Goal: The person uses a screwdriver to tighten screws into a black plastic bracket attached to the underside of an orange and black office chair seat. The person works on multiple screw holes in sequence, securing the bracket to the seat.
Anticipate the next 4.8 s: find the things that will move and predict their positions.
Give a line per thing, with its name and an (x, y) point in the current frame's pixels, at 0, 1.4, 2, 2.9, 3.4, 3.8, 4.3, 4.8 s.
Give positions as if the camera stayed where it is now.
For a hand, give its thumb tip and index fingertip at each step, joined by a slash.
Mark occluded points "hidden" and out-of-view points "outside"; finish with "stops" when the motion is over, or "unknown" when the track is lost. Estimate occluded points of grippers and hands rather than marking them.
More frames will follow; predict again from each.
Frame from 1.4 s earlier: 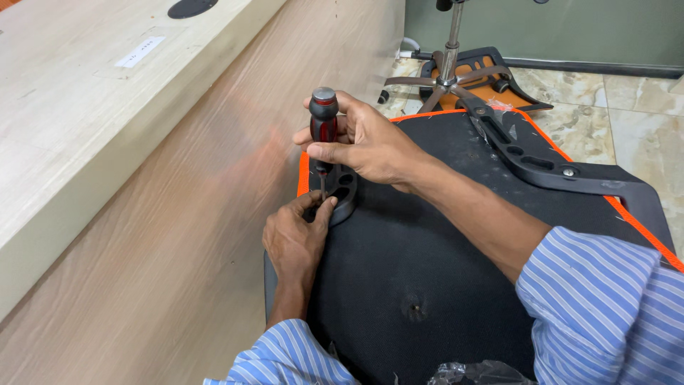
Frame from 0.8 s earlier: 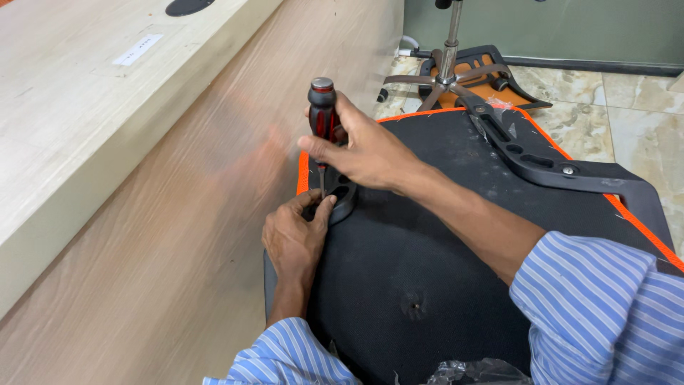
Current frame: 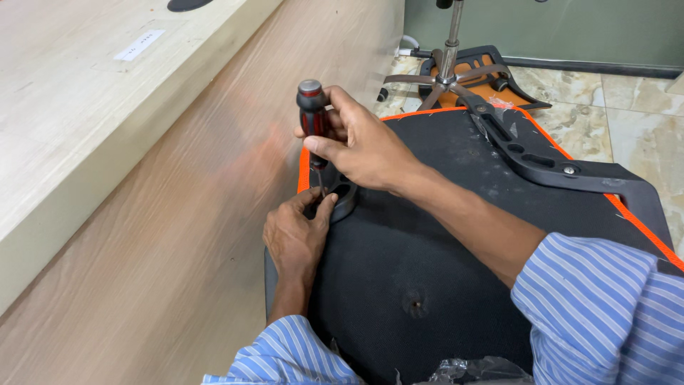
red and black screwdriver: (315, 135) (322, 130) (321, 128) (328, 126) (328, 126) (327, 122) (324, 126) (324, 128)
right hand: (298, 137)/(301, 101) (287, 143)/(314, 98) (304, 145)/(304, 105) (306, 133)/(313, 99) (307, 141)/(312, 110) (314, 134)/(314, 95) (310, 139)/(332, 104) (303, 136)/(332, 90)

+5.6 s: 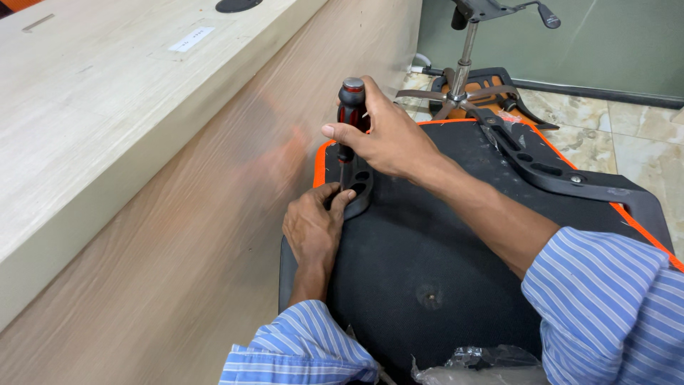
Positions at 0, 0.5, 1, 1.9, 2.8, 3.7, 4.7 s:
right hand: (324, 129)/(349, 101) (344, 131)/(354, 88) (338, 129)/(345, 85) (319, 131)/(347, 125) (337, 138)/(342, 111) (323, 133)/(348, 127) (340, 138)/(339, 111)

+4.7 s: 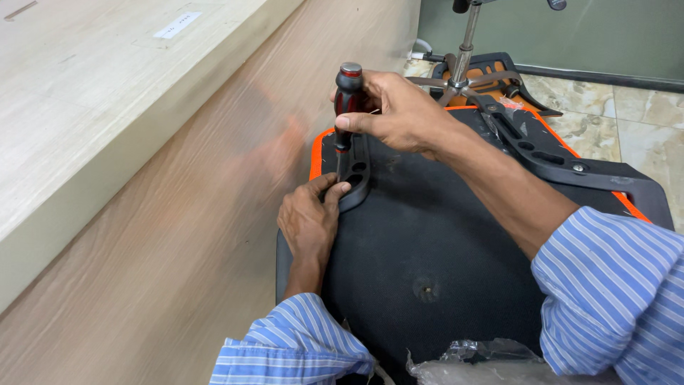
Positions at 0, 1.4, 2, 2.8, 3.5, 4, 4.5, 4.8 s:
red and black screwdriver: (345, 117) (339, 118) (334, 116) (335, 118) (333, 109) (337, 111) (327, 116) (334, 106)
right hand: (335, 124)/(334, 97) (324, 128)/(345, 93) (322, 124)/(335, 87) (319, 113)/(331, 81) (315, 104)/(331, 66) (312, 108)/(345, 85) (307, 126)/(331, 88) (321, 105)/(342, 41)

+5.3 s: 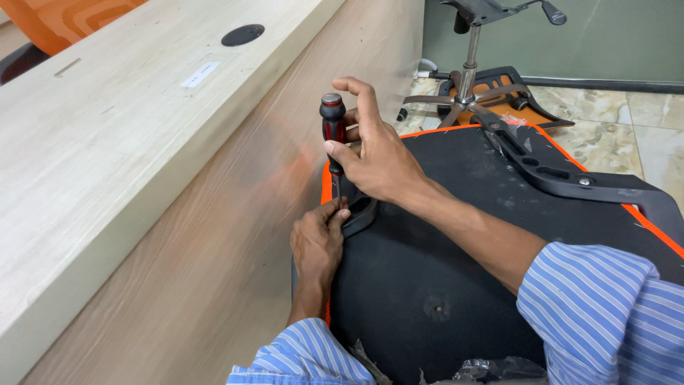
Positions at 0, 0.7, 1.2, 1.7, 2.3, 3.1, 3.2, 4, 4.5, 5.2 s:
right hand: (328, 145)/(339, 84) (332, 151)/(334, 83) (324, 155)/(329, 91) (327, 147)/(335, 88) (324, 149)/(347, 92) (325, 146)/(337, 92) (318, 153)/(341, 92) (333, 139)/(332, 91) (322, 141)/(340, 92) (314, 138)/(332, 89)

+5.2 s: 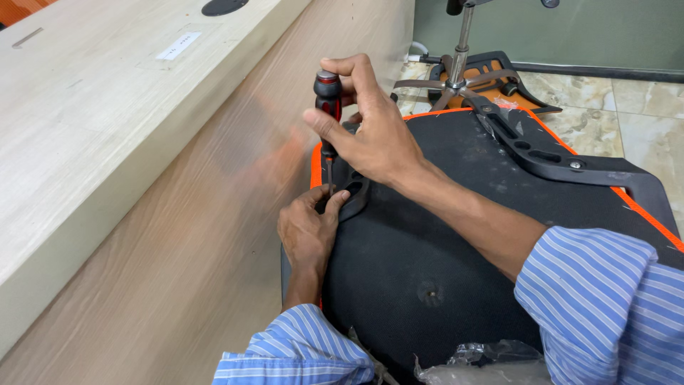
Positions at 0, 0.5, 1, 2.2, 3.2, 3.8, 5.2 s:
red and black screwdriver: (328, 124) (332, 127) (330, 122) (324, 125) (324, 125) (315, 124) (341, 104)
left hand: (347, 194)/(330, 188) (347, 196)/(330, 190) (345, 195)/(329, 190) (346, 194)/(330, 188) (348, 196)/(332, 190) (353, 198)/(331, 193) (331, 184)/(325, 190)
right hand: (305, 116)/(324, 63) (312, 122)/(326, 68) (314, 116)/(312, 64) (314, 128)/(322, 63) (319, 129)/(312, 63) (314, 136)/(304, 63) (331, 115)/(363, 40)

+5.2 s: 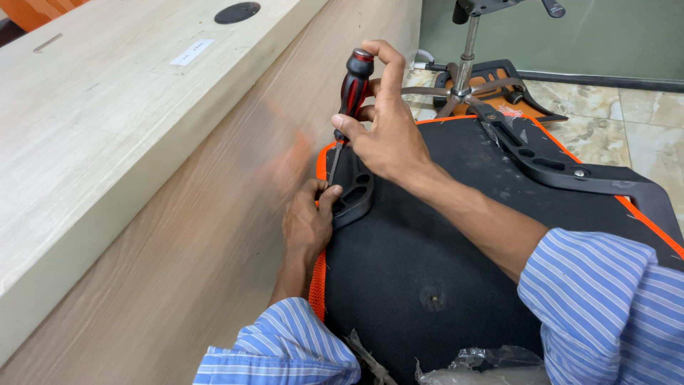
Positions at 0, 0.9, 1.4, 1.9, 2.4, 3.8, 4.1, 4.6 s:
red and black screwdriver: (348, 109) (396, 174) (434, 172) (636, 168) (632, 174) outside outside outside
orange and black chair seat: (461, 251) (461, 251) (461, 251) (508, 256) (507, 254) (547, 267) (544, 259) (552, 249)
left hand: (337, 188)/(330, 194) (353, 165)/(346, 190) (354, 169)/(346, 181) (510, 167)/(493, 183) (525, 180)/(520, 183) outside outside outside
right hand: (338, 120)/(370, 48) (389, 164)/(421, 137) (430, 160)/(460, 132) (633, 161)/(667, 117) (622, 160)/(638, 134) outside outside outside

